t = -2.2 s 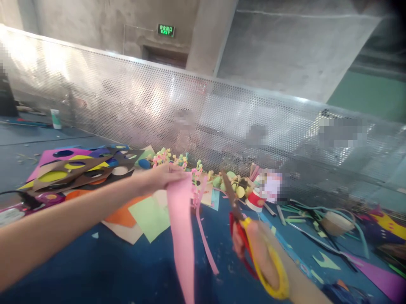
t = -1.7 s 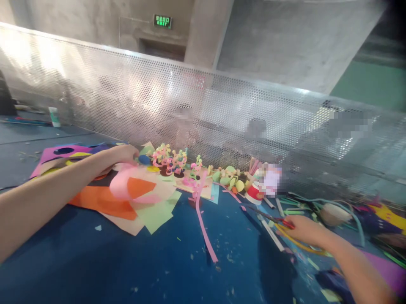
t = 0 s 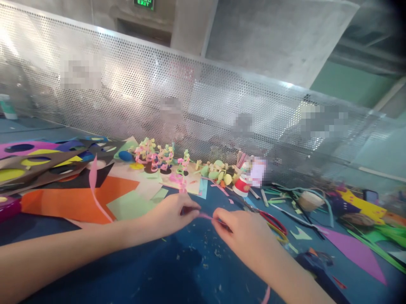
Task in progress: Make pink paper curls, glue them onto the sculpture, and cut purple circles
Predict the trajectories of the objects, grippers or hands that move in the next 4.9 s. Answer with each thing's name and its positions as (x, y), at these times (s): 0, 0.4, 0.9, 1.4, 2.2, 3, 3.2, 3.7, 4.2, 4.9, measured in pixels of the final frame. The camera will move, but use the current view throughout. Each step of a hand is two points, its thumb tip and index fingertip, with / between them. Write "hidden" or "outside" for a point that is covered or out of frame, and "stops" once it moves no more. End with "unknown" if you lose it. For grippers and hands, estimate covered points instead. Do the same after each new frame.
narrow pink paper strip: (207, 217) (208, 217) (212, 243) (210, 234) (193, 223) (199, 205) (201, 206) (203, 211) (201, 210) (201, 218)
left hand: (198, 212)/(202, 215) (203, 225)/(202, 225) (202, 213)/(201, 218) (205, 212)/(202, 208) (205, 208)/(202, 203) (200, 209)/(203, 211) (201, 215)/(203, 220) (204, 220)/(208, 219) (205, 212)/(202, 213) (206, 219)/(199, 217)
right hand: (218, 219)/(222, 229) (218, 214)/(218, 222) (205, 227)/(204, 231) (206, 208)/(207, 213) (210, 205)/(210, 205) (208, 218)/(198, 215) (208, 215)/(201, 212) (206, 212)/(206, 207) (210, 206)/(204, 210) (206, 216)/(205, 218)

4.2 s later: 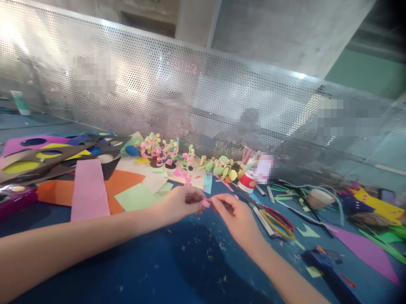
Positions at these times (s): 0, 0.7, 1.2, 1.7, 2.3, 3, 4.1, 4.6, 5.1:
narrow pink paper strip: (206, 203) (206, 211) (210, 214) (211, 215) (209, 214) (207, 213) (208, 212) (210, 214) (209, 217)
left hand: (210, 205)/(207, 206) (211, 212)/(204, 210) (213, 217)/(211, 218) (214, 217)/(208, 220) (212, 213)/(208, 218) (214, 211)/(208, 219) (208, 211)/(209, 215) (212, 213)/(208, 219) (212, 218)/(206, 220)
right hand: (215, 199)/(209, 203) (211, 208)/(210, 211) (210, 212)/(211, 215) (211, 210)/(211, 215) (211, 209)/(211, 212) (210, 206)/(210, 211) (211, 207)/(212, 212) (210, 210)/(210, 214) (209, 210)/(208, 219)

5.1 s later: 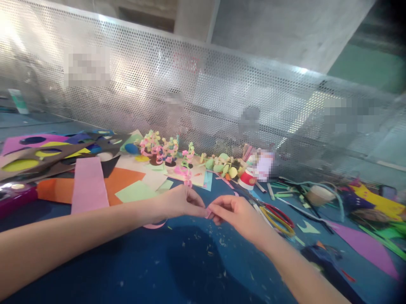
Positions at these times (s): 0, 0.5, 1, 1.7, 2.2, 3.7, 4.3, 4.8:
narrow pink paper strip: (209, 214) (206, 211) (207, 211) (208, 212) (207, 209) (196, 208) (191, 207) (192, 206)
left hand: (212, 215)/(206, 217) (210, 206)/(202, 213) (211, 208)/(205, 214) (210, 209)/(205, 215) (209, 210)/(206, 214) (210, 203)/(209, 209) (207, 201)/(206, 208) (207, 199)/(209, 203)
right hand: (209, 207)/(208, 216) (210, 206)/(210, 211) (209, 206)/(210, 212) (208, 204)/(207, 213) (209, 206)/(211, 211) (207, 207)/(208, 210) (210, 202)/(210, 202) (215, 203)/(211, 202)

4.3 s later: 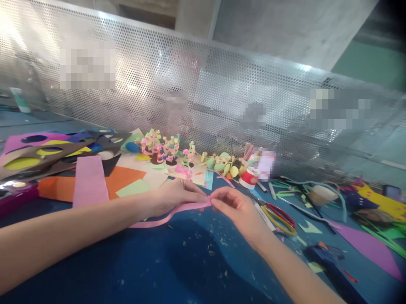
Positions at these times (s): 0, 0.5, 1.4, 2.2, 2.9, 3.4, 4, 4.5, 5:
narrow pink paper strip: (192, 206) (193, 205) (191, 217) (192, 218) (219, 217) (211, 220) (215, 219) (213, 220) (200, 217)
left hand: (208, 200)/(208, 207) (208, 198)/(210, 201) (208, 203)/(208, 205) (204, 197)/(204, 202) (204, 202)/(207, 207) (205, 208)/(206, 208) (204, 206)/(204, 209) (203, 210)/(204, 214) (202, 210)/(201, 214)
right hand: (212, 201)/(211, 200) (216, 202)/(212, 201) (210, 203)/(210, 208) (210, 212)/(204, 206) (207, 207)/(207, 200) (208, 207)/(205, 202) (207, 204)/(206, 203) (205, 201)/(214, 205) (206, 208)/(205, 206)

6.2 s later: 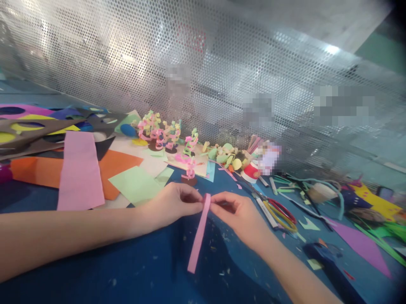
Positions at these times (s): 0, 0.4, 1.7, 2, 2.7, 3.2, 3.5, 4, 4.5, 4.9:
narrow pink paper strip: (204, 220) (206, 205) (204, 203) (202, 203) (203, 206) (203, 205) (202, 204) (202, 204) (203, 213) (203, 210)
left hand: (206, 206)/(204, 209) (207, 200)/(207, 209) (206, 193)/(206, 202) (203, 194)/(204, 201) (204, 193)/(205, 199) (204, 194)/(207, 200) (204, 195)/(207, 200) (206, 196)/(207, 204) (206, 198)/(207, 201) (204, 192)/(206, 197)
right hand: (210, 206)/(207, 204) (212, 202)/(211, 194) (209, 202)/(205, 202) (207, 204)/(202, 204) (209, 208)/(212, 201) (209, 201)/(221, 205) (208, 202)/(220, 206) (207, 203)/(217, 206) (209, 208)/(206, 206) (210, 202)/(214, 201)

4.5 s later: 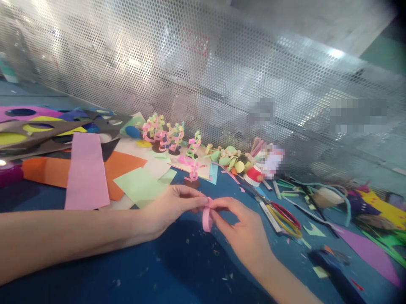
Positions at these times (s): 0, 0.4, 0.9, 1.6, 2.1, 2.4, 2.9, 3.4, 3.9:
narrow pink paper strip: (207, 215) (206, 212) (203, 212) (201, 212) (210, 214) (207, 216) (214, 211) stops
right hand: (213, 210)/(209, 208) (214, 204)/(217, 204) (210, 204)/(221, 206) (210, 214)/(205, 210) (211, 211)/(211, 210) (213, 210)/(210, 209) (212, 207)/(212, 206) stops

